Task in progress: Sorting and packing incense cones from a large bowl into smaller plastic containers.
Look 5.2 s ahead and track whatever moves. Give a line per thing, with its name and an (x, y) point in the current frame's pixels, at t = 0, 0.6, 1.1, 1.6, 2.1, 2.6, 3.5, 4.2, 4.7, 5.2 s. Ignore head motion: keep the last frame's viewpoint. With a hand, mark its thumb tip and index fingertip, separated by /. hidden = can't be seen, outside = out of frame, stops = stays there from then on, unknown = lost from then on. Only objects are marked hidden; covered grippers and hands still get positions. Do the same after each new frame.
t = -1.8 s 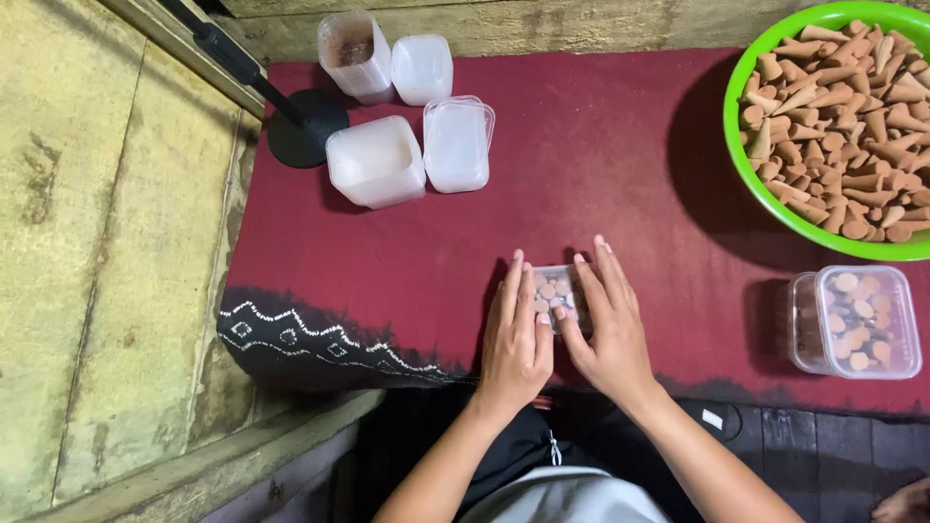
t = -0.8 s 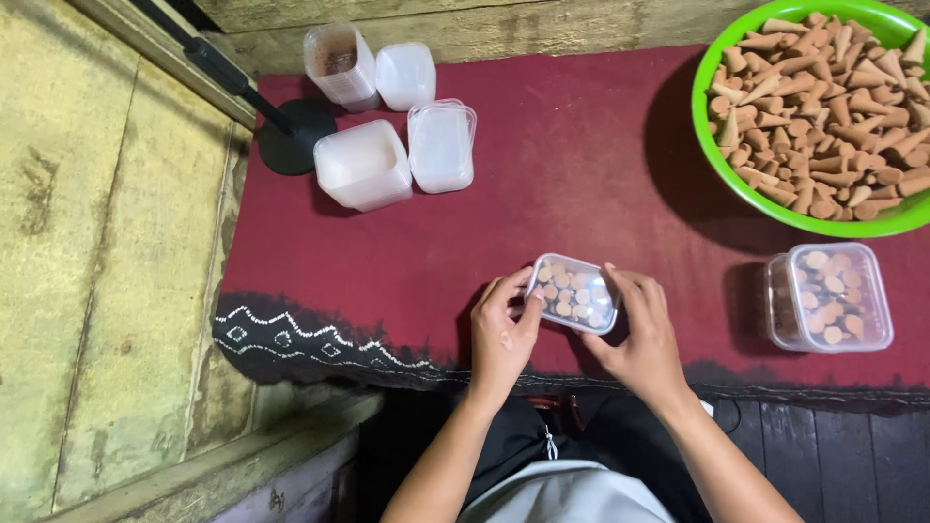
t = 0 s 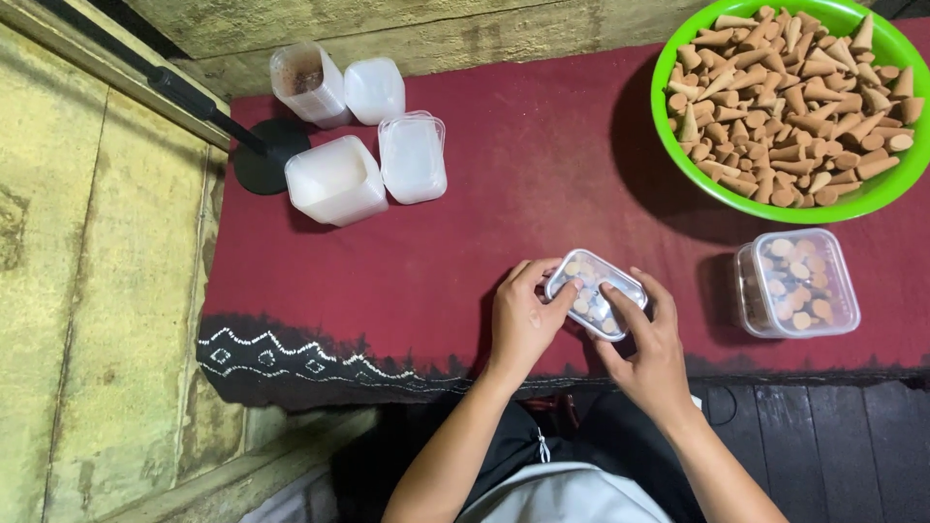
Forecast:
clear lidded container filled with incense cones: (596, 295) (638, 295) (669, 322) (783, 296) (773, 301) (765, 304) (770, 311) (792, 298) (832, 276) (832, 276)
left hand: (573, 286)/(559, 262) (595, 284)/(596, 264) (644, 292)/(650, 281) (783, 255)/(792, 227) (782, 256)/(785, 230) (779, 269)/(769, 238) (771, 269)/(767, 246) (775, 283)/(764, 248) (653, 266)/(645, 237) (496, 279)/(482, 259)
right hand: (593, 332)/(602, 287) (616, 328)/(661, 292) (663, 353)/(720, 325) (787, 317)/(879, 298) (789, 319)/(872, 296) (863, 338)/(901, 291) (874, 346)/(914, 297) (881, 332)/(922, 284) (801, 346)/(858, 306) (606, 284)/(621, 251)

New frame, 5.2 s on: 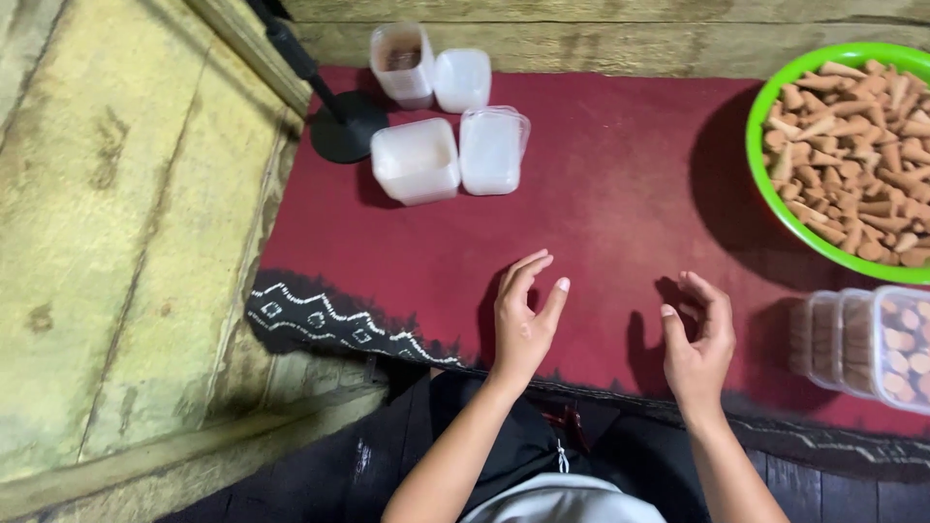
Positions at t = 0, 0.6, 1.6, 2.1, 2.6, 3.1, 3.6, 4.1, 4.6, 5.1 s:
clear open plastic container: (413, 151) (413, 151) (419, 150) (415, 143) (445, 173) (578, 268) (594, 292) (596, 298) stops
left hand: (563, 281)/(552, 260) (508, 269)/(499, 252) (384, 166)/(382, 160) (379, 160)/(380, 153) (403, 174)/(406, 167) (532, 262)/(535, 260) (549, 286)/(550, 268) (548, 297)/(556, 266) (567, 250)/(565, 225) (748, 144)/(756, 136)
right hand: (665, 307)/(688, 277) (620, 278)/(639, 246) (467, 148)/(474, 145) (466, 139)/(467, 134) (497, 154)/(495, 139) (623, 261)/(617, 257) (634, 275)/(630, 280) (634, 280)/(626, 266) (701, 280)/(709, 252) (892, 190)/(893, 184)

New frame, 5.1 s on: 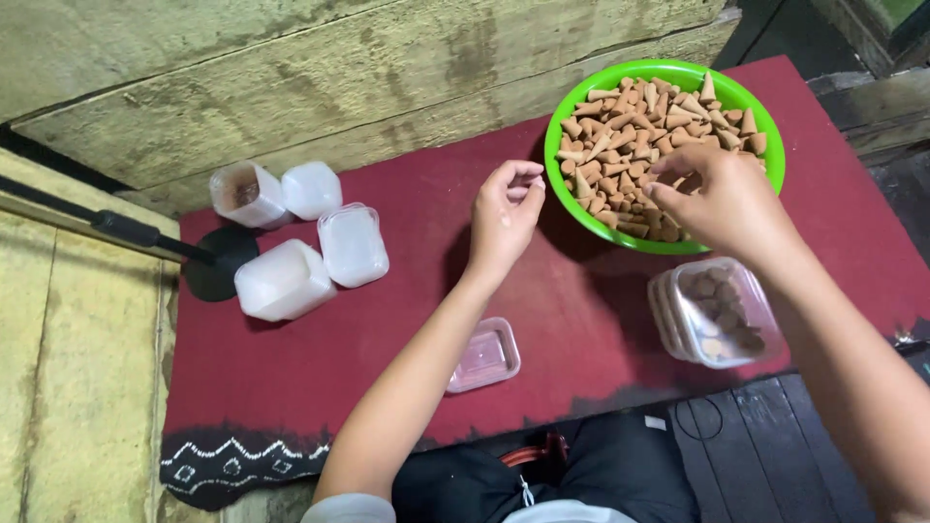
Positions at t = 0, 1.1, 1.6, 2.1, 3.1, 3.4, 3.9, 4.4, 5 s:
tan incense cone: hidden (585, 189) (565, 209) (510, 309) hidden hidden hidden hidden hidden
left hand: (537, 182)/(542, 173) (546, 198)/(561, 183) (480, 240)/(491, 230) (428, 334)/(434, 318) (430, 353)/(432, 336) (438, 354)/(437, 336) stops
right hand: (651, 186)/(654, 179) (598, 187)/(595, 181) (570, 210)/(572, 199) (519, 312)/(507, 302) (483, 351)/(479, 342) (473, 351)/(469, 348) (460, 344)/(460, 351) stops

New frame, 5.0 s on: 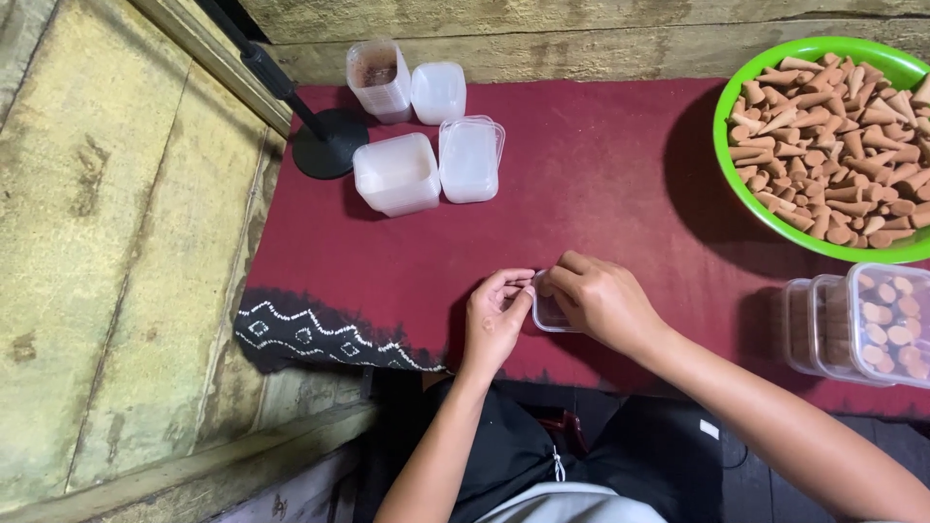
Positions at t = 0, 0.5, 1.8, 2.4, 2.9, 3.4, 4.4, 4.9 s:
brown incense cone: hidden hidden hidden hidden (829, 143) (634, 300) (567, 298) hidden
left hand: (530, 291)/(534, 273) (530, 292)/(534, 275) (553, 188)/(562, 191) (553, 187)/(561, 194) (543, 182)/(553, 180) (526, 291)/(532, 276) (532, 306)/(533, 289) (533, 308)/(532, 290)
right hand: (556, 289)/(561, 292) (558, 290)/(560, 294) (829, 146)/(833, 141) (813, 141)/(833, 135) (843, 144)/(852, 153) (636, 308)/(625, 296) (568, 311)/(562, 297) (555, 314)/(566, 309)

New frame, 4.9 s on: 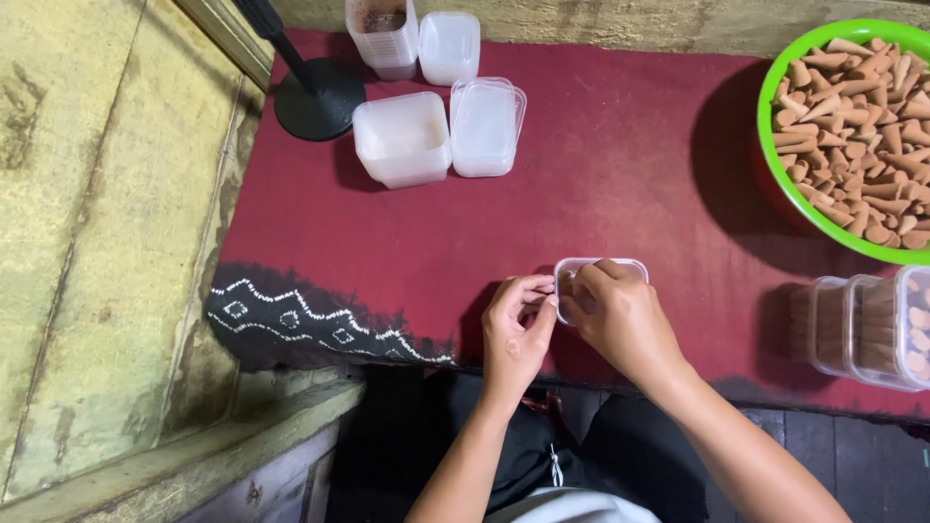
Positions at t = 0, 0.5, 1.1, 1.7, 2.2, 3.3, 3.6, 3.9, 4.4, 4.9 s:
left hand: (551, 299)/(551, 280) (552, 298)/(551, 281) (552, 298)/(552, 281) (549, 299)/(551, 282) (550, 298)/(551, 281) (551, 297)/(552, 280) (551, 296)/(552, 279) (549, 296)/(550, 279) (540, 292)/(540, 272) (780, 209)/(805, 174)
right hand: (570, 306)/(582, 300) (568, 302)/(572, 294) (570, 300)/(567, 293) (575, 301)/(580, 291) (573, 299)/(573, 295) (570, 299)/(575, 289) (569, 301)/(573, 289) (575, 302)/(579, 289) (588, 303)/(596, 290) (810, 241)/(824, 224)

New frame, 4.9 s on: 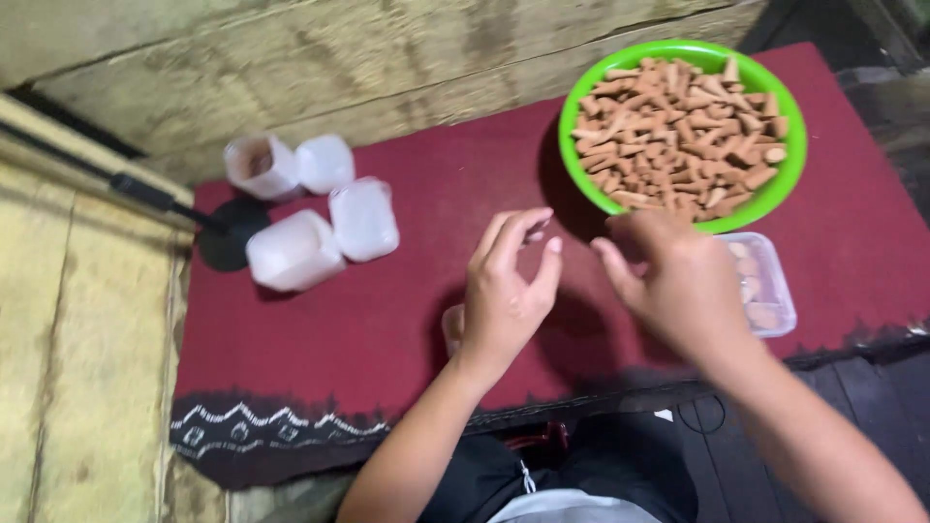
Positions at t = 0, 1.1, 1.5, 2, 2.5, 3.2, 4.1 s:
clear open plastic container: (455, 328) (455, 328) (455, 328) (455, 328) (455, 328) (455, 328) (483, 331)
brown incense cone: hidden hidden hidden (741, 142) (542, 304) (482, 334) (478, 336)
left hand: (552, 239)/(551, 212) (648, 159)/(676, 145) (627, 172)/(657, 151) (626, 169)/(649, 147) (451, 280)/(458, 262) (430, 350)/(431, 334) (439, 344)/(439, 330)
right hand: (603, 250)/(612, 233) (689, 188)/(697, 169) (703, 163)/(698, 159) (742, 160)/(734, 134) (539, 314)/(534, 304) (495, 342)/(482, 330) (486, 344)/(481, 335)

